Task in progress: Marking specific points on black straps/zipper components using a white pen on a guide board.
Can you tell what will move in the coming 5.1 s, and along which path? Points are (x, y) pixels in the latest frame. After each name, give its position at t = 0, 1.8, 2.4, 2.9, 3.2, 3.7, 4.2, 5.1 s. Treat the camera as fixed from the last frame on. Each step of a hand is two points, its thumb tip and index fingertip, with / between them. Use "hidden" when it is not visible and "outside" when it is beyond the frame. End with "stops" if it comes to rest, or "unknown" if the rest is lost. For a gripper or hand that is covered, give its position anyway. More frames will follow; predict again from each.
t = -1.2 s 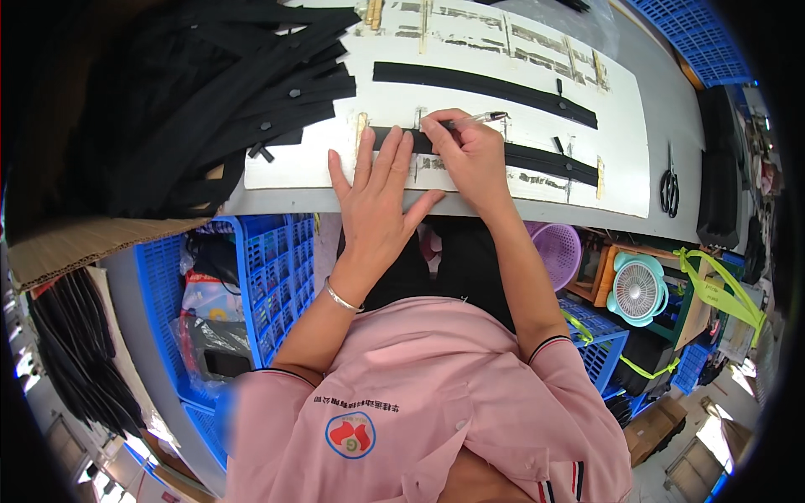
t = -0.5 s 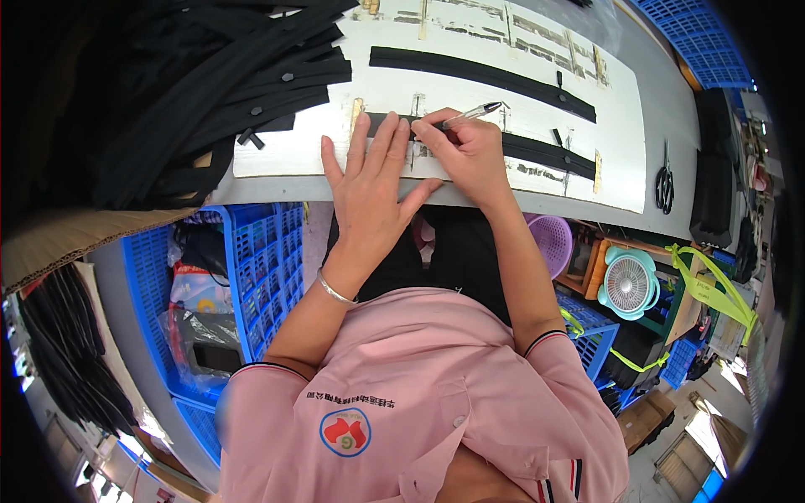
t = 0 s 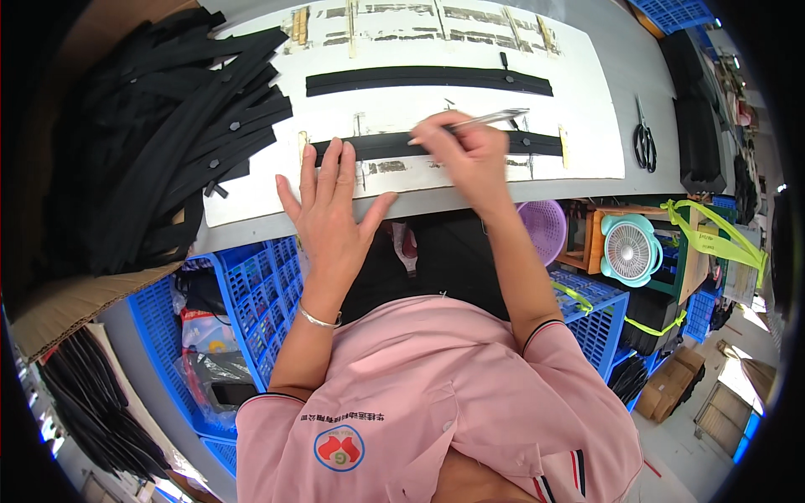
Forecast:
clear marking pen: (470, 123) (571, 134) (551, 130) (555, 140) (550, 138) (586, 147) (578, 141) (551, 197)
black zipper strip: (421, 143) (448, 145) (438, 144) (439, 146) (428, 144) (425, 88) (433, 74) (433, 74)
black zipper strip: hidden hidden hidden hidden hidden hidden (193, 114) (436, 147)
left hand: (388, 196)/(348, 150) (453, 187)/(439, 140) (511, 152)/(512, 138) (512, 152)/(513, 138) (509, 152)/(511, 135) (492, 134)/(486, 94) (236, 88)/(219, 75) (415, 182)/(401, 134)
right hand: (421, 130)/(417, 131) (542, 127)/(534, 128) (523, 126)/(519, 129) (525, 140)/(523, 145) (519, 141)/(520, 143) (552, 138)/(546, 139) (548, 131)/(541, 130) (538, 171)/(551, 148)

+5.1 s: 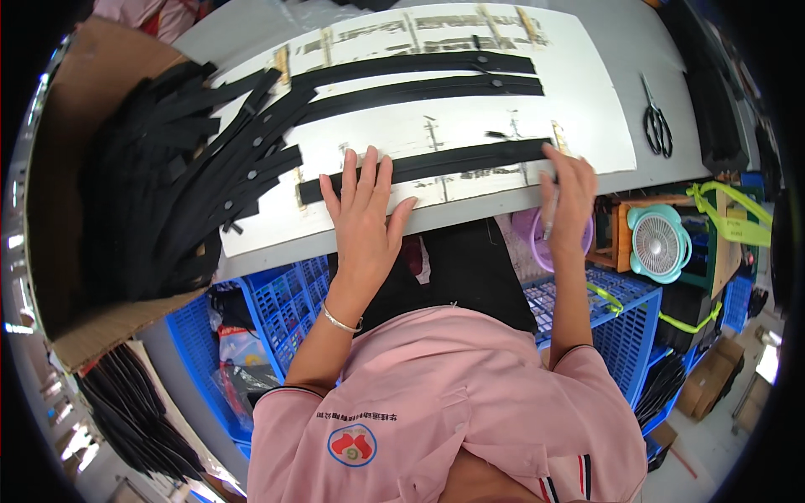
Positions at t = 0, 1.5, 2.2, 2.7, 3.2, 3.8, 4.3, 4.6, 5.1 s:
clear marking pen: (552, 201) (400, 151) (482, 145) (485, 140) (480, 148) (572, 135) (570, 131) (552, 135) (539, 137)
black zipper strip: (425, 165) (443, 161) (430, 164) (431, 164) (435, 163) (435, 163) (426, 167) stops
left hand: (409, 201)/(388, 158) (380, 217)/(347, 179) (378, 219)/(346, 182) (448, 222)/(424, 168) (448, 214)/(428, 172) (439, 211)/(425, 170) (503, 167)/(508, 143) (507, 166)/(509, 152) (504, 161)/(506, 152)
right hand: (538, 175)/(546, 150) (360, 164)/(364, 162) (432, 145)/(428, 150) (447, 142)/(448, 144) (447, 153)/(450, 157) (539, 126)/(528, 132) (538, 124)/(525, 128) (523, 130)/(517, 134) (515, 131)/(514, 135)

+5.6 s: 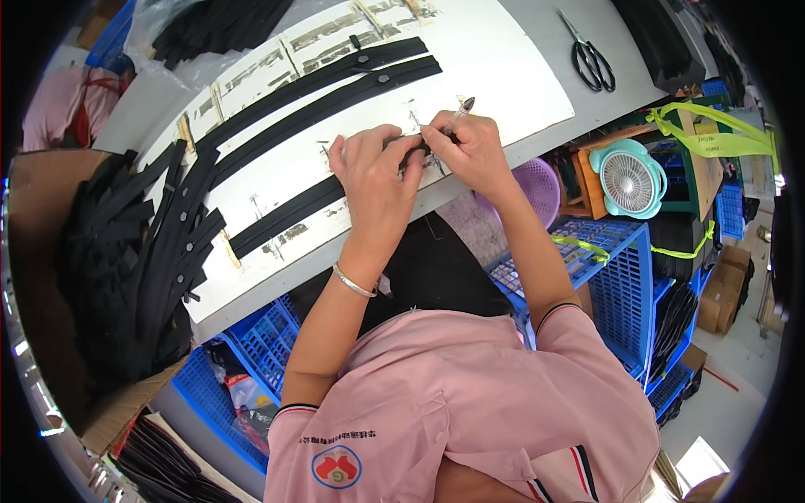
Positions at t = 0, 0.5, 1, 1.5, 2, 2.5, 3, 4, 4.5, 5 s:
clear marking pen: (453, 122) (477, 127) (415, 101) (389, 212) (499, 167) (461, 158) (300, 180) (318, 182) (380, 136) (373, 147)
black zipper strip: (345, 185) (344, 183) (317, 120) stops
black zipper strip: hidden (165, 293) (157, 274) (264, 220) (319, 190) (304, 206) (302, 210) (313, 200) (316, 199) (328, 190)
left hand: (417, 155)/(412, 142) (310, 204)/(300, 176) (196, 230)/(189, 217) (354, 196)/(346, 166) (318, 247)/(270, 217) (319, 255)/(272, 227) (323, 253)/(268, 225) (322, 253)/(270, 229) (365, 246)/(317, 201) (371, 229)/(336, 193)
right hand: (424, 133)/(428, 137) (431, 124)/(432, 122) (379, 98)/(399, 73) (371, 206)/(373, 174) (475, 149)/(475, 123) (407, 150)/(400, 135) (274, 206)/(278, 196) (289, 210)/(297, 210) (345, 152)/(349, 153) (345, 163)/(349, 164)

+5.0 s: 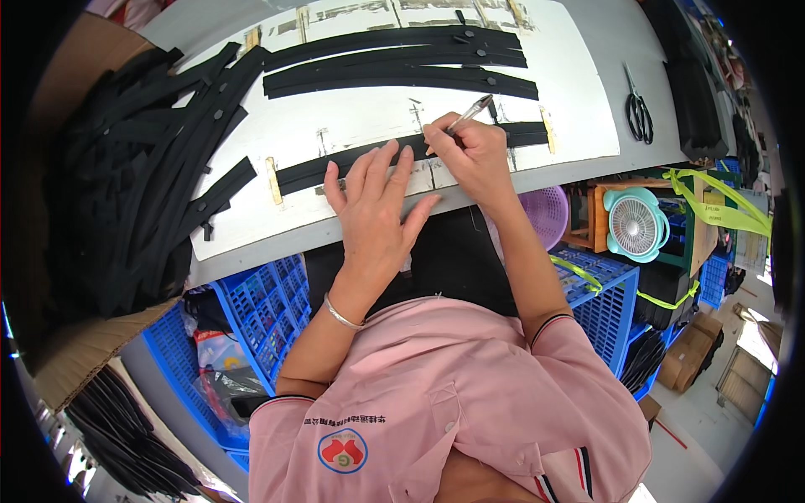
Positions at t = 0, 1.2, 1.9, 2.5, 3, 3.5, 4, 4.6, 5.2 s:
clear marking pen: (459, 123) (544, 116) (525, 121) (522, 123) (571, 133) (565, 123) (518, 156) (546, 181) (533, 157)
black zipper strip: (413, 147) (408, 152) (404, 155) (403, 153) (400, 92) (398, 72) stops
black zipper strip: hidden hidden hidden hidden (175, 232) (177, 227) (351, 160) (416, 152) (391, 156)
left hand: (431, 201)/(409, 155) (495, 154)/(496, 132) (491, 148)/(492, 136) (490, 150)/(488, 132) (463, 140)/(450, 92) (240, 192)/(221, 170) (419, 157)/(415, 129) (384, 208)/(346, 162) (363, 208)/(321, 166)
right hand: (428, 128)/(428, 132) (517, 110)/(509, 113) (503, 114)/(502, 118) (502, 126)/(503, 132) (537, 120)/(530, 123) (534, 113)/(526, 115) (497, 135)/(509, 107) (536, 157)/(540, 133) (483, 133)/(476, 116)

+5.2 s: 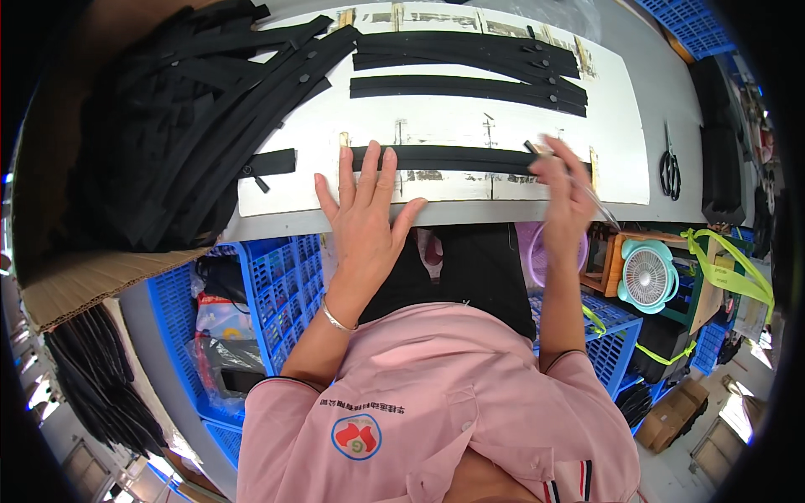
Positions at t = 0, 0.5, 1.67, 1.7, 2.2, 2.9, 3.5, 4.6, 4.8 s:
clear marking pen: (581, 189) (448, 139) (540, 149) (540, 150) (525, 149) (554, 161) (588, 158) (603, 173) (574, 175)
left hand: (418, 203)/(389, 155) (421, 202)/(392, 153) (420, 205)/(388, 156) (421, 205)/(388, 155) (487, 218)/(476, 167) (477, 215)/(471, 167) (544, 181)/(546, 167) (495, 142)/(497, 119) (341, 88)/(326, 65)
right hand: (543, 159)/(538, 143) (410, 143)/(411, 143) (511, 138)/(506, 142) (508, 139)/(503, 143) (496, 140)/(495, 144) (524, 160)/(516, 164) (563, 149)/(556, 149) (575, 156)/(567, 155) (543, 158)/(559, 144)

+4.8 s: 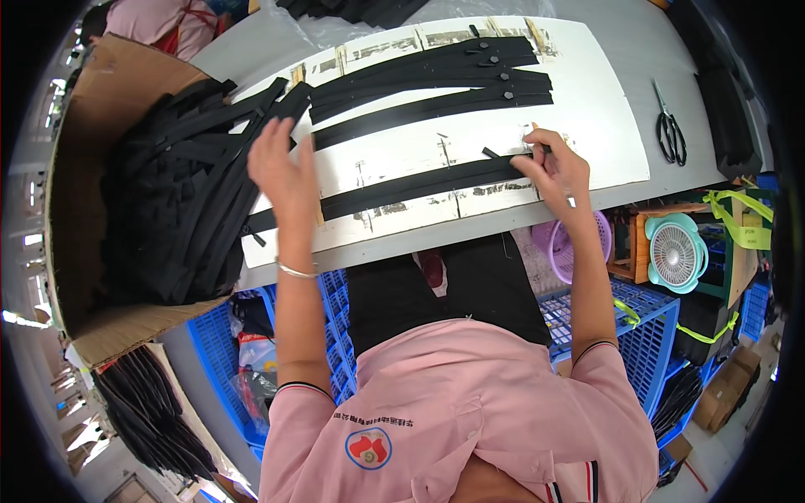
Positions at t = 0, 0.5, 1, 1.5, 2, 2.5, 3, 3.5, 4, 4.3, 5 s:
clear marking pen: (553, 170) (543, 123) (545, 211) (579, 205) (490, 179) (411, 166) (406, 172) (475, 161) (498, 150) (494, 152) (547, 210)
black zipper strip: (435, 181) (435, 108) stops
black zipper strip: hidden (320, 184) (431, 189) (445, 176) (436, 180) (449, 179) (450, 178) (437, 181) (440, 180) (446, 178) (451, 178)
left hand: (311, 139)/(294, 121) (368, 160)/(362, 144) (447, 210)/(437, 169) (395, 233)/(356, 191) (395, 235)/(360, 197) (400, 233)/(363, 198) (399, 232)/(363, 198) (396, 235)/(362, 201) (456, 234)/(423, 183) (466, 227)/(440, 182) (457, 226)/(436, 182)
right hand: (516, 160)/(531, 140) (515, 112)/(530, 97) (518, 207)/(532, 179) (561, 187)/(567, 168) (450, 174)/(444, 167) (376, 178)/(380, 175) (377, 187)/(384, 189) (434, 164)/(432, 171) (465, 151)/(464, 157) (462, 153)/(465, 157) (510, 179)/(514, 166)

